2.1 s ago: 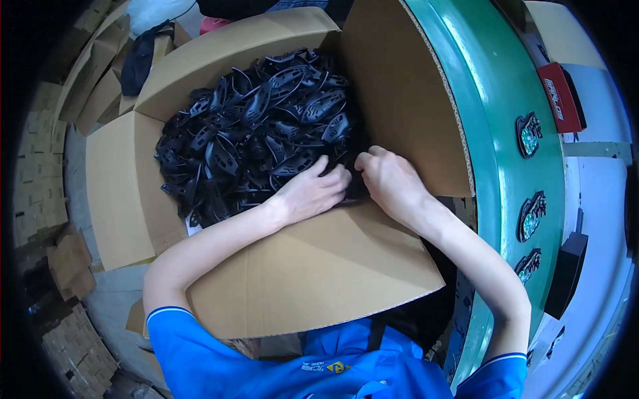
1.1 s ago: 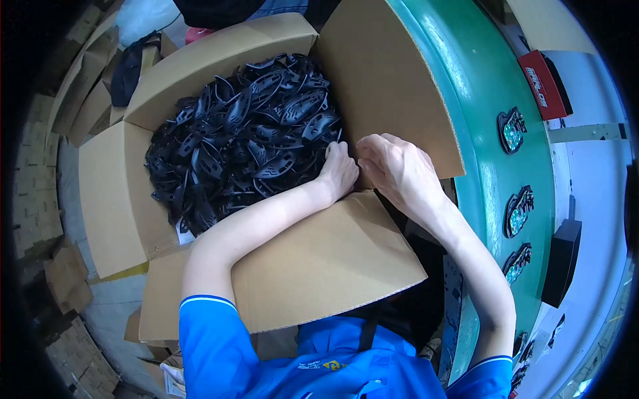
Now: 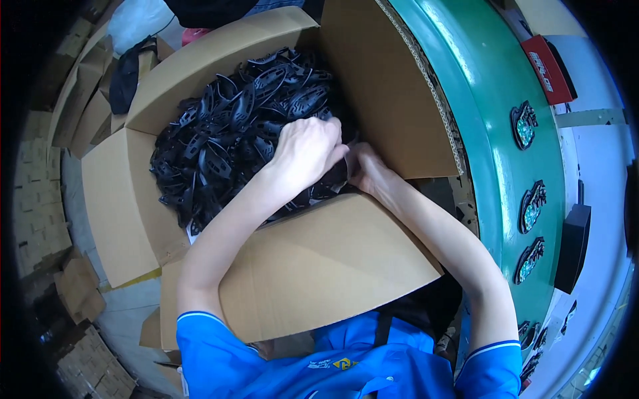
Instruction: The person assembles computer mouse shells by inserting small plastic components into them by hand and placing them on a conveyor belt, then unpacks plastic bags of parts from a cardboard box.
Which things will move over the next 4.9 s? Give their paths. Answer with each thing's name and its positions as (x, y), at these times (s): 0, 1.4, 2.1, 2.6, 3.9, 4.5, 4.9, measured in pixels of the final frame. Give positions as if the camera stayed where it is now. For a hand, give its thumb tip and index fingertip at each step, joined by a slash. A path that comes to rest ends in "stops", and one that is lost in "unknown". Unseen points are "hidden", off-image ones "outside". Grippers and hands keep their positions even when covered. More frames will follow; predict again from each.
bunch of clear plastic bags: hidden (328, 188) (318, 186) (321, 183) (275, 95) (271, 135) (286, 127)
white paper slip: (350, 163) (335, 127) (331, 124) (329, 125) hidden hidden hidden
left hand: (345, 146)/(331, 144) (337, 171)/(336, 139) (340, 159)/(330, 142) (329, 148)/(328, 143) (306, 170)/(316, 161) (235, 177)/(232, 162) (302, 172)/(309, 137)
right hand: (345, 146)/(341, 147) (328, 157)/(326, 141) (330, 167)/(316, 147) (312, 132)/(296, 136) (271, 136)/(296, 97) (324, 138)/(330, 116) (337, 131)/(346, 111)

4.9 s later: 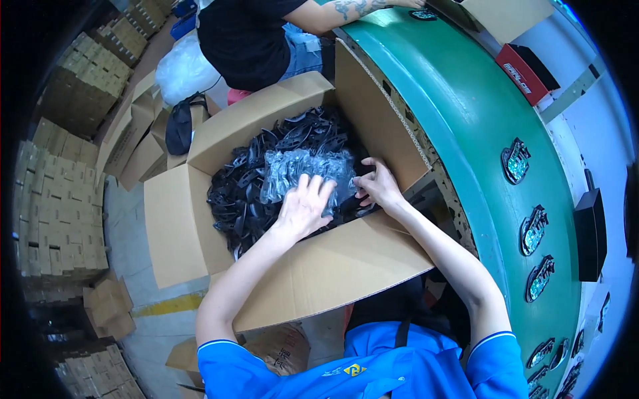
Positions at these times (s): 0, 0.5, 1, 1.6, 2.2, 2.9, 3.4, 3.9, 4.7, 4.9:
bunch of clear plastic bags: (308, 175) (314, 176) (299, 176) (290, 171) (292, 160) (272, 172) (256, 168) (290, 167) (287, 150) (290, 152)
left hand: (327, 215)/(331, 185) (294, 169)/(300, 157) (250, 168)/(249, 151) (258, 187)/(262, 188) (292, 196)/(289, 180) (257, 170)/(254, 167) (184, 177)/(192, 172) (283, 186)/(281, 175) (260, 169)/(257, 169) (264, 164)/(261, 163)
right hand: (354, 181)/(363, 165) (358, 174)/(355, 169) (342, 152)/(338, 150) (336, 179)/(339, 183) (326, 190)/(327, 191) (310, 144)/(312, 146) (312, 100)/(311, 109) (324, 178)/(324, 178) (315, 122)/(314, 123) (313, 115)/(313, 118)

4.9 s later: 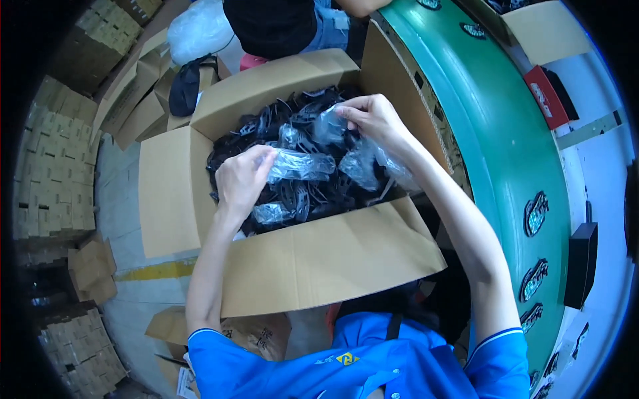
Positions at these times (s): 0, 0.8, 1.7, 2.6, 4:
bunch of clear plastic bags: (318, 158) (366, 150) (392, 165) (239, 191) (307, 172)
left hand: (275, 155)/(270, 152) (247, 163)/(235, 149) (268, 171)/(263, 169) (207, 178)/(205, 181) (267, 166)/(266, 153)
right hand: (339, 111)/(337, 113) (363, 171)/(362, 159) (394, 120)/(383, 128) (274, 195)/(281, 188) (349, 106)/(353, 132)

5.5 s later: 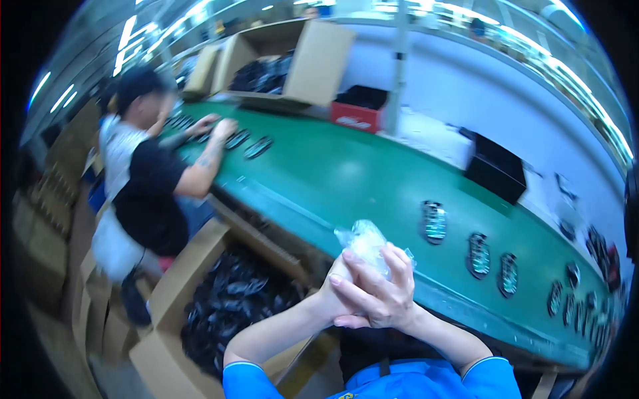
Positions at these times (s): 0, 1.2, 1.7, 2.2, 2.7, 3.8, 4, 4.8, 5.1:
bunch of clear plastic bags: (367, 249) (509, 310) (539, 332) (596, 296) hidden hidden hidden hidden hidden
left hand: (312, 247)/(327, 249) (498, 265)/(505, 288) (497, 314)/(505, 309) (460, 384)/(460, 381) (431, 388)/(443, 391) (490, 328)/(483, 329) (486, 341)/(475, 335) (512, 336)/(510, 324) (517, 339)/(514, 334)
right hand: (336, 321)/(331, 283) (532, 293)/(512, 304) (571, 326)/(555, 337) unknown

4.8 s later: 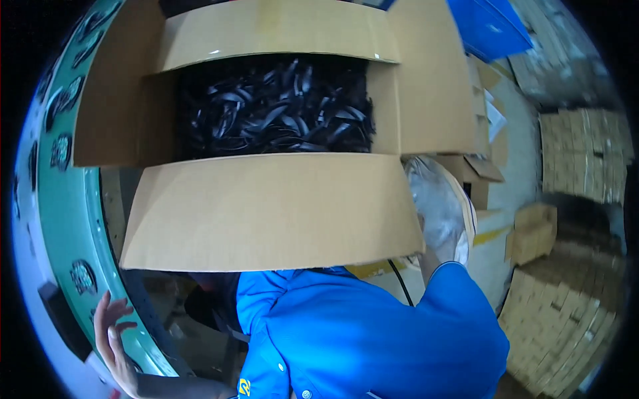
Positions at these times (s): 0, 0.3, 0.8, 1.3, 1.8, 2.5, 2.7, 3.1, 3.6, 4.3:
left hand: (108, 323)/(104, 292) (102, 314)/(103, 274) (101, 337)/(102, 305) (96, 324)/(93, 306) (129, 383)/(120, 372) (154, 389)/(147, 375) (153, 383)/(149, 369) (152, 390)/(160, 374) outside (144, 384)/(158, 387)
right hand: (398, 218)/(402, 218) (415, 224)/(423, 217) (417, 182)/(418, 179) (495, 164)/(492, 162) (86, 305)/(74, 305) (182, 340)/(175, 349) (185, 340)/(177, 348) (184, 349)/(179, 357) (201, 378)/(196, 377) (195, 382)/(182, 369)

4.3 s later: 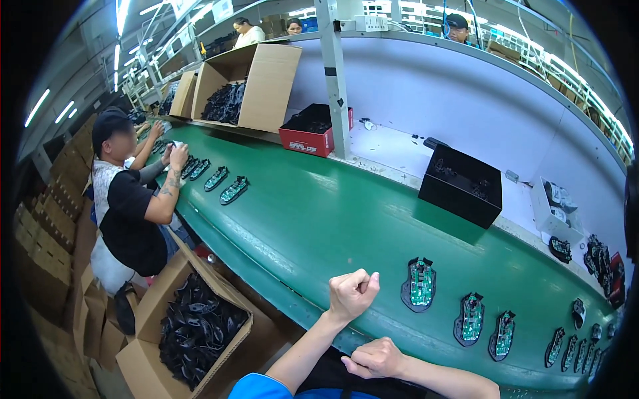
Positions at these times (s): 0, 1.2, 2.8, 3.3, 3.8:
white mouse shell: hidden (249, 151) (304, 162) (420, 280) (412, 316)
left hand: (375, 274)/(361, 291) (368, 267)/(355, 279) (307, 161)/(324, 163) (407, 267)/(416, 264) (408, 327)/(404, 292)
right hand: (344, 360)/(368, 363) (338, 352)/(360, 356) outside outside outside/(485, 394)

